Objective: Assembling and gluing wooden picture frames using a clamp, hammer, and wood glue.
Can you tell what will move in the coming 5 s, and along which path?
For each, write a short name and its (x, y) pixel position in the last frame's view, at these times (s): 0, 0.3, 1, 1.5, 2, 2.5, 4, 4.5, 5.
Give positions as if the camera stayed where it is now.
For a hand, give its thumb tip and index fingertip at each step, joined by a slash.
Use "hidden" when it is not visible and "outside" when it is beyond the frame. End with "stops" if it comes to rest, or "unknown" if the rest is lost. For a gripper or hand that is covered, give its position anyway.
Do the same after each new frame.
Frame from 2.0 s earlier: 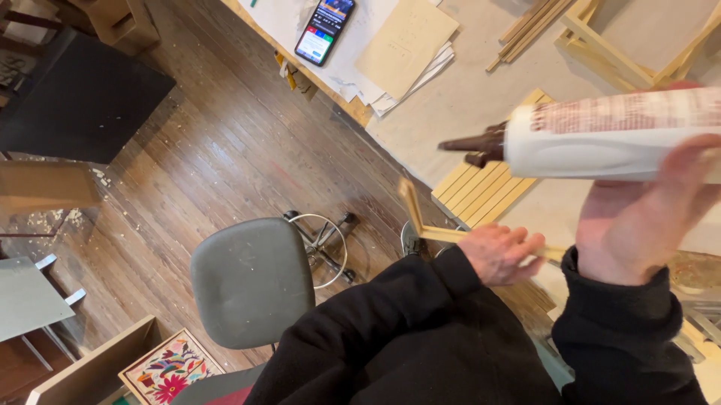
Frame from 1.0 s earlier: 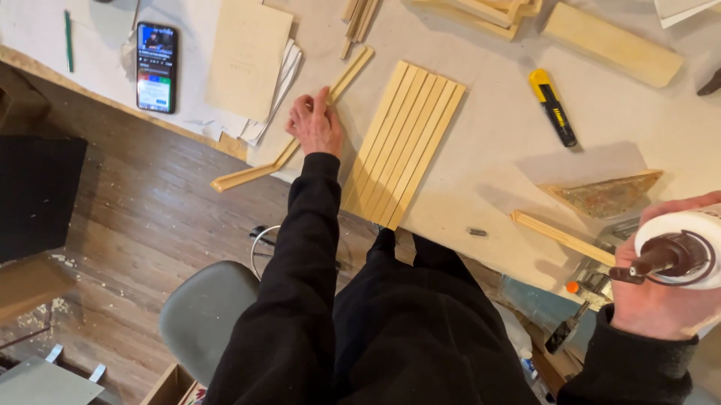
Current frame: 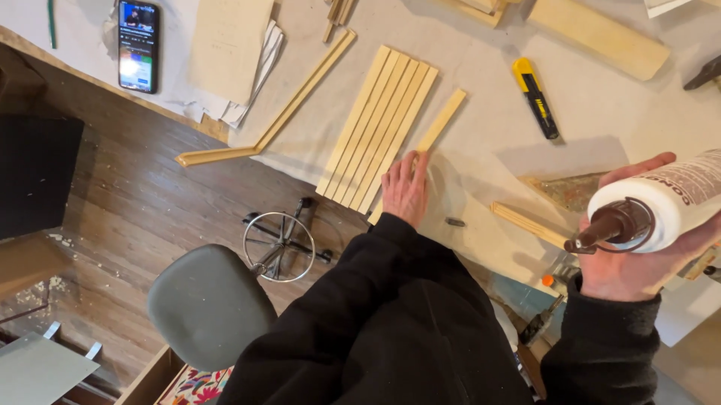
white wood glue bottle: (659, 205) (658, 196) (523, 155) (540, 135) (489, 145) (461, 149) stops
L-shaped wooden frame half: (412, 161) (413, 169) (200, 304) (224, 323) (226, 314) (228, 313) (217, 323) stops
left hand: (425, 182)/(423, 154) (419, 173)/(421, 155) (248, 262)/(236, 259) (307, 281)/(283, 272) (313, 274)/(291, 266) (308, 272)/(289, 265) (303, 286)/(278, 277) stops
right hand: outside/(666, 172) outside/(668, 163) (565, 147)/(527, 122) (623, 134)/(546, 104) (491, 136)/(465, 136) (381, 238)/(391, 203) (378, 250)/(371, 234) (361, 272)/(363, 265) (365, 278)/(369, 260)

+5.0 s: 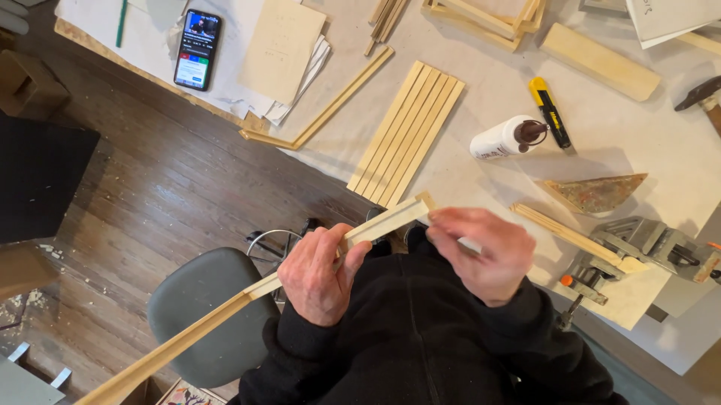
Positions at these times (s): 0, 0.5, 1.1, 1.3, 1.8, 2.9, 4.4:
L-shaped wooden frame half: (270, 283) (268, 276) (279, 282) (279, 283) (296, 280) (298, 321) (272, 295)
wooden sanding block: (600, 62) (600, 62) (600, 62) (600, 62) (600, 62) (394, 182) (440, 220)
left hand: (369, 240)/(346, 230) (372, 242)/(347, 228) (376, 241)/(356, 230) (371, 239)/(354, 227) (366, 237)/(354, 229) (369, 237)/(366, 220) (363, 259)/(354, 233)
right hand: (430, 232)/(438, 211) (447, 210)/(435, 207) (430, 218)/(424, 207) (430, 212)/(421, 208) (599, 120)/(611, 101) (431, 207)/(422, 188) (488, 207)/(485, 168)

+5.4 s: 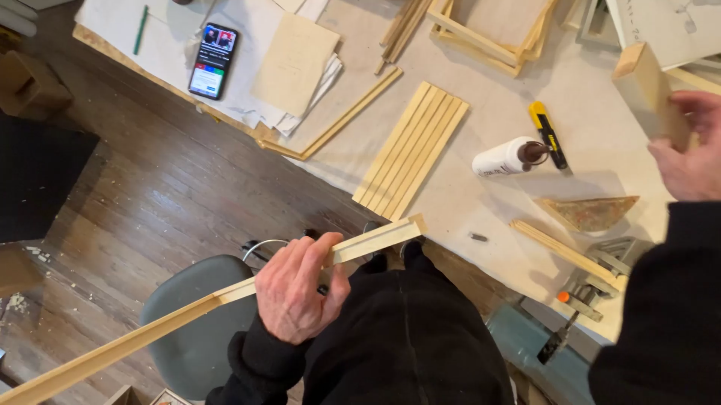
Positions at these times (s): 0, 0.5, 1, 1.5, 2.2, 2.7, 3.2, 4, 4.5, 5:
white wood glue bottle: (508, 158) (508, 158) (477, 158) (594, 182) (531, 164) (520, 167) (515, 165) (527, 142) (284, 199) (319, 178)
L-shaped wooden frame half: (248, 288) (277, 288) (277, 288) (259, 292) (248, 286) (250, 283) (250, 281) (259, 279) (354, 248) (353, 247)
wooden sanding block: (653, 99) (596, 105) (535, 110) stops
left hand: (337, 265)/(334, 235) (353, 264)/(355, 236) (356, 269)/(358, 236) (338, 275)/(340, 245) (338, 267)/(339, 236) (340, 266)/(341, 235) (339, 265)/(341, 234) (354, 255)/(353, 226) (434, 232)/(427, 224) (436, 234)/(428, 225)
right hand: (645, 152)/(661, 121) (582, 135)/(594, 123) (493, 170)/(458, 156) (652, 139)/(608, 148) (649, 154)/(620, 109) (631, 150)/(595, 117) (617, 150)/(585, 120) (619, 168)/(595, 108) (398, 169)/(379, 141) (418, 154)/(393, 139)

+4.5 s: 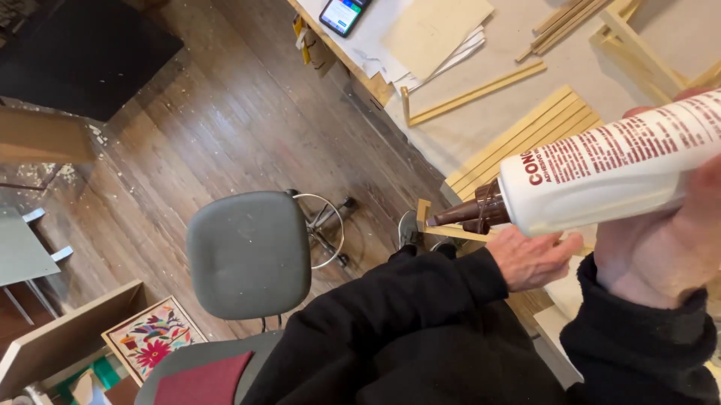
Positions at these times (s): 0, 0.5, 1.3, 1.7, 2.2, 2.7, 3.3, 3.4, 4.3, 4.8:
white wood glue bottle: (608, 166) (601, 156) (606, 155) (617, 144) outside (650, 99) outside stops
L-shaped wooden frame half: (462, 234) (463, 232) (465, 233) (466, 235) (407, 250) (372, 269) (379, 236) (392, 226) (399, 222) (401, 220)
left hand: (564, 257)/(561, 245) (568, 261)/(565, 248) (567, 262)/(566, 249) (567, 264)/(569, 250) (498, 268)/(504, 253) (466, 272)/(474, 249) (469, 254)/(486, 231) (474, 255)/(495, 234) (482, 265)/(509, 245) (483, 266)/(510, 245)
right hand: (710, 185)/(661, 142) (706, 177)/(650, 146) (710, 175)/(657, 144) outside/(674, 136) outside (610, 105)/(615, 96) (645, 234)/(629, 203) (645, 282)/(628, 251) (642, 322)/(631, 294) (641, 322)/(629, 293)

